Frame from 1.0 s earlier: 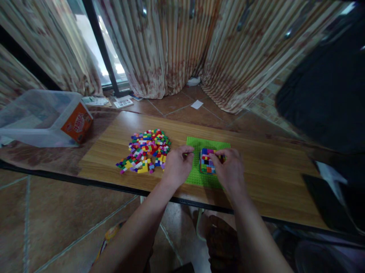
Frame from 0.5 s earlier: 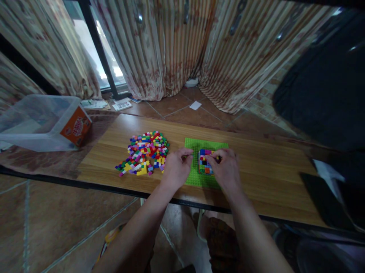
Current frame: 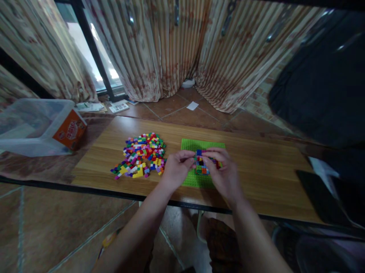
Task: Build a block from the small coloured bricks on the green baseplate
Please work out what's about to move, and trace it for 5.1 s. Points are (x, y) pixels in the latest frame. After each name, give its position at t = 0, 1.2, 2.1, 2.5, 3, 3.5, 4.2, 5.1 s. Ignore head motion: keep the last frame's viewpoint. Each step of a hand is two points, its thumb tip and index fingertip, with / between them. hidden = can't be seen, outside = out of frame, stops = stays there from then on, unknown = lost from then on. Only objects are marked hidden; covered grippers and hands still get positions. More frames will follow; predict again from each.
small yellow brick: hidden hidden hidden hidden hidden hidden (200, 156) (193, 153)
left hand: (195, 160)/(197, 156) (193, 166)/(199, 164) (191, 165)/(198, 162) (167, 159)/(171, 159) (172, 160)/(176, 159) (193, 155)/(192, 156) (202, 160)/(204, 159) (194, 155)/(194, 157)
right hand: (206, 157)/(202, 157) (207, 159)/(206, 159) (209, 158)/(208, 161) (217, 154)/(215, 157) (215, 154)/(213, 158) (207, 156)/(204, 156) (204, 158)/(200, 157) (212, 159)/(209, 159)

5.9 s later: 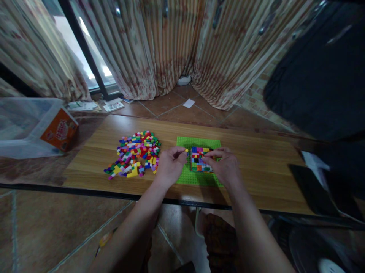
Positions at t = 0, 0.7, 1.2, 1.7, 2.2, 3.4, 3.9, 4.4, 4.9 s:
left hand: (188, 154)/(189, 155) (188, 154)/(190, 157) (192, 159)/(196, 158) (195, 161)/(197, 153) (189, 158)/(194, 154) (188, 159)/(194, 156) (188, 159)/(193, 157) (191, 159)/(195, 157) (199, 161)/(204, 157)
right hand: (203, 155)/(204, 157) (205, 157)/(203, 160) (207, 154)/(203, 154) (199, 156)/(195, 159) (212, 152)/(208, 154) (206, 157)/(204, 159) (208, 154)/(208, 156) (207, 155)/(207, 156) (210, 151)/(209, 154)

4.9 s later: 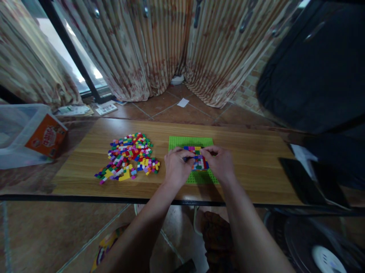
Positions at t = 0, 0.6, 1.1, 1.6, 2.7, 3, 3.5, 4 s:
left hand: (192, 160)/(196, 156) (191, 159)/(195, 158) (161, 150)/(164, 150) (156, 163)/(162, 160) (191, 161)/(198, 158) (193, 163)/(197, 154) stops
right hand: (201, 149)/(201, 152) (197, 155)/(201, 156) (196, 156)/(200, 156) (202, 149)/(203, 153) (206, 150)/(204, 153) (207, 151)/(205, 154) (208, 151)/(206, 154) (200, 156)/(203, 157)

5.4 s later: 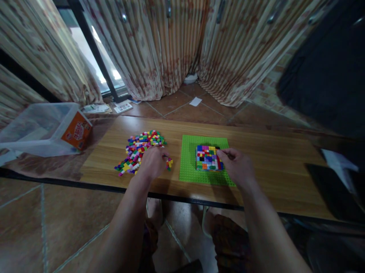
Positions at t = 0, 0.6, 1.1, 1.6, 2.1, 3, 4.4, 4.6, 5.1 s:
small green brick: hidden hidden hidden hidden hidden hidden (184, 156) (196, 156) hidden
left hand: (165, 157)/(170, 159) (203, 156)/(201, 154) (201, 154)/(200, 153) (204, 166)/(209, 164) (206, 166)/(211, 163) (195, 165)/(201, 165) (183, 159)/(186, 158) (194, 161)/(197, 156) (194, 156)/(196, 153)
right hand: (218, 150)/(217, 155) (205, 157)/(202, 155) (216, 152)/(213, 152) (209, 159)/(207, 160) (214, 154)/(215, 156) (209, 155)/(214, 160) (212, 152)/(209, 154) (200, 158)/(196, 157) (219, 150)/(213, 149)

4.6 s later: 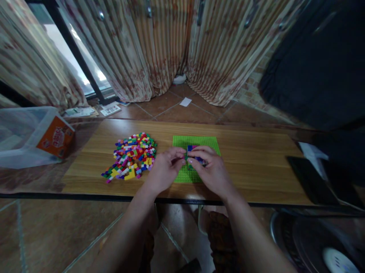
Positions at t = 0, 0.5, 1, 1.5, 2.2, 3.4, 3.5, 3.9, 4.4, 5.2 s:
left hand: (185, 162)/(187, 157) (185, 157)/(187, 154) (186, 161)/(191, 159) (190, 164)/(197, 159) (189, 164)/(196, 157) (193, 161)/(198, 161) (193, 161)/(197, 161) (194, 161)/(198, 160) (193, 160)/(196, 154) (192, 161)/(196, 153)
right hand: (190, 158)/(186, 157) (208, 149)/(203, 149) (200, 156)/(197, 157) (199, 156)/(196, 157) (199, 153)/(201, 155) (208, 149)/(206, 154) (208, 149)/(206, 154) (208, 150)/(206, 154) (203, 153)/(204, 154) (199, 155)/(202, 156)

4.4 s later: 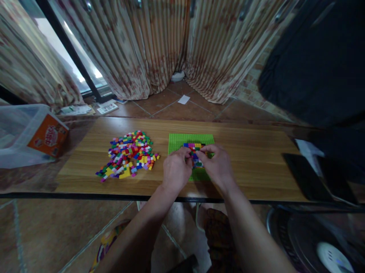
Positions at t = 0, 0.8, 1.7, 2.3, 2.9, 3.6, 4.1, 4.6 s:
small salmon-pink brick: hidden hidden hidden (163, 148) (185, 150) (178, 150) (180, 152) (183, 152)
left hand: (189, 158)/(191, 152) (187, 159)/(191, 151) (129, 156)/(133, 148) (161, 149)/(164, 154) (186, 152)/(188, 158) (178, 149)/(180, 156) (181, 151)/(183, 157) (183, 151)/(186, 158)
right hand: (198, 151)/(200, 152) (195, 153)/(198, 154) (203, 145)/(203, 149) (192, 147)/(189, 149) (187, 153)/(183, 153) (191, 154)/(188, 154) (190, 154)/(189, 155) (196, 150)/(193, 151)

